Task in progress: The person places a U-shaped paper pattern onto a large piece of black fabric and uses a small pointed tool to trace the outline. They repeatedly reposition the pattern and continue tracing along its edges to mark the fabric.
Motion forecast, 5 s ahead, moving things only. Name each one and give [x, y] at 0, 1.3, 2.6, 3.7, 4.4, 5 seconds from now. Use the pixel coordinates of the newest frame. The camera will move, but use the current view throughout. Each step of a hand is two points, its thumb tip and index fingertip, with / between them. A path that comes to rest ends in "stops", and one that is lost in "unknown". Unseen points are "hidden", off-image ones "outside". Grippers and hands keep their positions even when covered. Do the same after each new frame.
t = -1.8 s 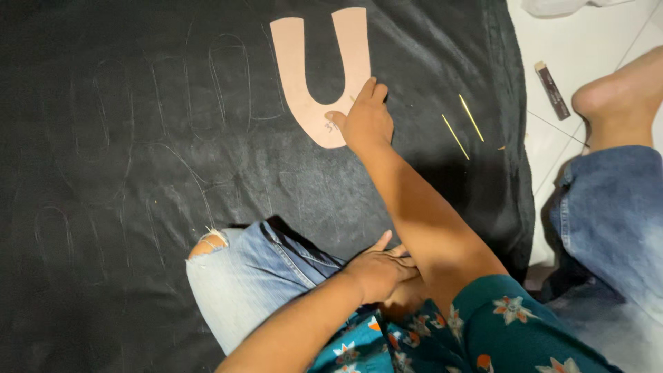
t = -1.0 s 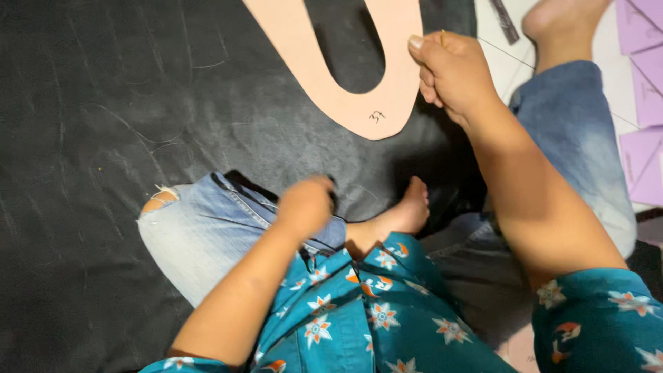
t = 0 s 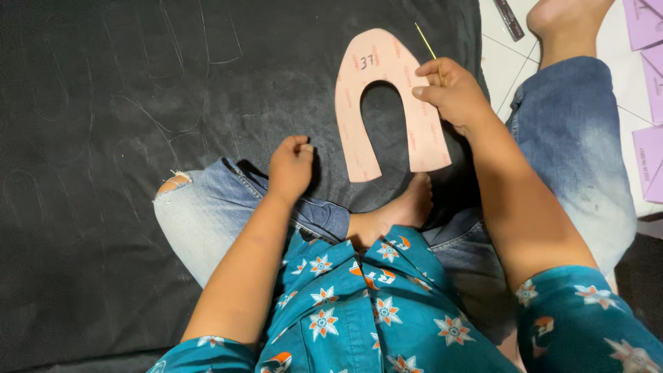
left hand: [312, 142]/[308, 133] [329, 172]/[326, 137] [325, 167]/[325, 134] [333, 175]/[324, 134] stops
right hand: [413, 89]/[414, 70] [396, 95]/[408, 81] [397, 103]/[410, 85] [395, 104]/[408, 82] stops

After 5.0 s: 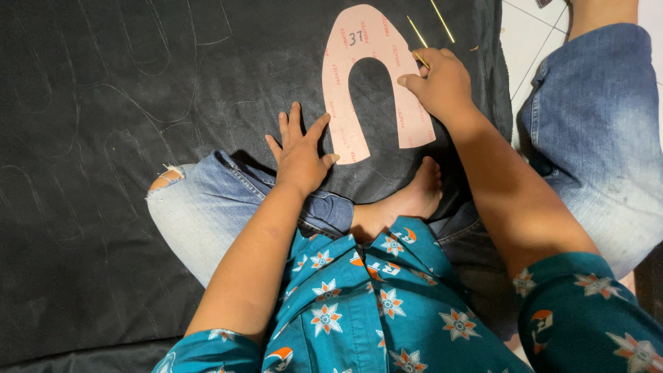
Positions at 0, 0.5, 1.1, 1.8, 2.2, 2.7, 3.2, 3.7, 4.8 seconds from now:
thin gold pointed tracing tool: [422, 61] [423, 63] [421, 63] [421, 64] [456, 47] [494, 55] hidden hidden [347, 141]
left hand: [335, 162]/[328, 117] [322, 149]/[328, 116] [339, 162]/[328, 116] [338, 164]/[327, 117] [337, 164]/[325, 117] [336, 163]/[324, 117] [343, 160]/[350, 143] [396, 161]/[364, 136] [394, 176]/[389, 168]
right hand: [401, 80]/[414, 54] [404, 81]/[416, 56] [404, 81]/[415, 52] [403, 81]/[414, 52] [437, 57]/[446, 55] [465, 77]/[488, 72] [411, 76]/[421, 65] [358, 120]/[357, 118] [346, 146]/[345, 147]

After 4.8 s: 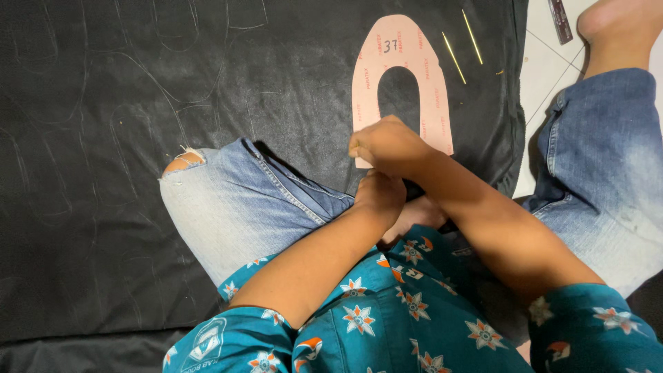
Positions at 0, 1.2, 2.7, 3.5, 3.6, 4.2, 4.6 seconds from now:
thin gold pointed tracing tool: [355, 146] [360, 133] [365, 69] [384, 29] [397, 19] [398, 19] [411, 16]
left hand: [393, 185]/[388, 177] [390, 183]/[386, 172] [380, 147]/[369, 112] [378, 131]/[376, 106] [373, 137]/[378, 107] [386, 119]/[385, 100] [395, 123]/[396, 87]
right hand: [354, 151]/[353, 152] [356, 135]/[358, 135] [360, 71]/[358, 74] [375, 29]/[375, 30] [388, 15]/[388, 15] [391, 20]/[394, 18] [407, 15]/[409, 16]

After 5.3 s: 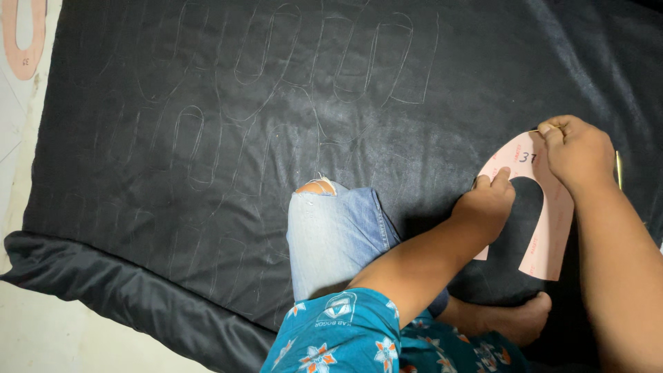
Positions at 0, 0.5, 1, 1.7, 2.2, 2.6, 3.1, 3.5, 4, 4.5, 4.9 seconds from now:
thin gold pointed tracing tool: [546, 127] [550, 127] hidden hidden [520, 220] [527, 219] [530, 216] [536, 221] [546, 221] [546, 223] [545, 227]
left hand: [493, 215]/[507, 183] [501, 208]/[504, 179] [463, 213]/[477, 190] [371, 137]/[360, 133] [397, 124]/[386, 117] [401, 123]/[391, 117] [258, 144]/[223, 131] [231, 196]/[199, 196] [237, 200]/[206, 200] [238, 201]/[211, 199] [238, 202]/[218, 192]
right hand: [547, 125]/[547, 127] [551, 120]/[554, 121] [560, 212]/[545, 201] [504, 221]/[509, 218] [511, 217]/[523, 218] [512, 215]/[523, 216] [516, 213]/[524, 208] [522, 218]/[528, 209] [524, 213]/[540, 209] [525, 218]/[544, 216] [529, 223]/[542, 224]

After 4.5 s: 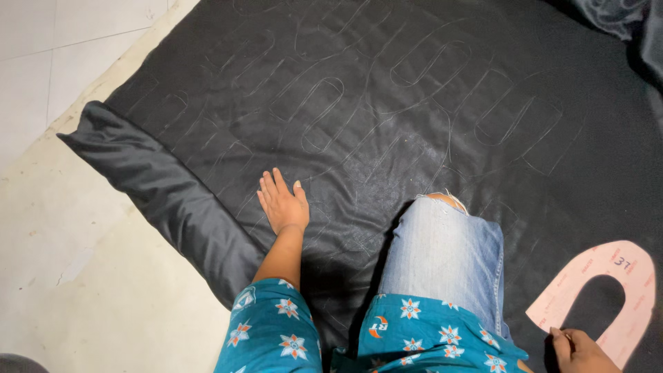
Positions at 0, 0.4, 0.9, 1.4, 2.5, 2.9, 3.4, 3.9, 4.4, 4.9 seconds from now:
thin gold pointed tracing tool: [564, 334] [562, 336] [549, 331] [603, 331] [567, 241] [592, 250] [600, 265] [598, 293] [575, 340] [594, 306]
left hand: [297, 179]/[272, 165] [295, 180]/[281, 162] [334, 184]/[329, 161] [418, 158]/[418, 142] [488, 289]/[520, 268] [489, 292]/[534, 284] [490, 295]/[542, 303] [496, 290]/[542, 299] [497, 278]/[541, 290] [496, 282]/[541, 292]
right hand: [547, 319]/[561, 326] [550, 326]/[559, 332] [540, 326]/[545, 330] [594, 322]/[596, 322] [578, 240]/[567, 242] [597, 249]/[593, 248] [603, 269]/[594, 266] [604, 294]/[592, 292] [580, 348]/[572, 343] [595, 308]/[585, 308]

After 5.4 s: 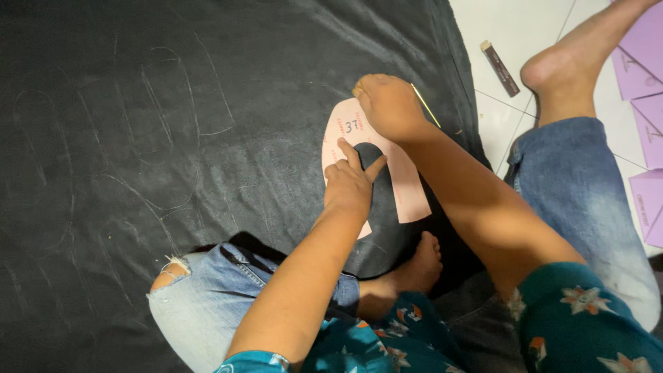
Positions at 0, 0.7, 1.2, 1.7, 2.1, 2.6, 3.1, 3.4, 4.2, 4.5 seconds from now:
thin gold pointed tracing tool: [359, 90] [419, 163] [425, 198] [422, 178] hidden hidden hidden hidden hidden [483, 159]
left hand: [354, 184]/[383, 152] [345, 187]/[382, 151] [374, 204]/[373, 146] [366, 194]/[359, 141] [190, 161]/[156, 136] [145, 247]/[112, 236] unknown
right hand: [358, 90]/[359, 89] [423, 170]/[420, 168] [426, 197]/[422, 193] [424, 181]/[421, 180] [436, 164]/[433, 155] [487, 176]/[486, 175] [436, 195]/[437, 174] [421, 211]/[422, 181] [403, 205]/[404, 180] [452, 171]/[476, 156]

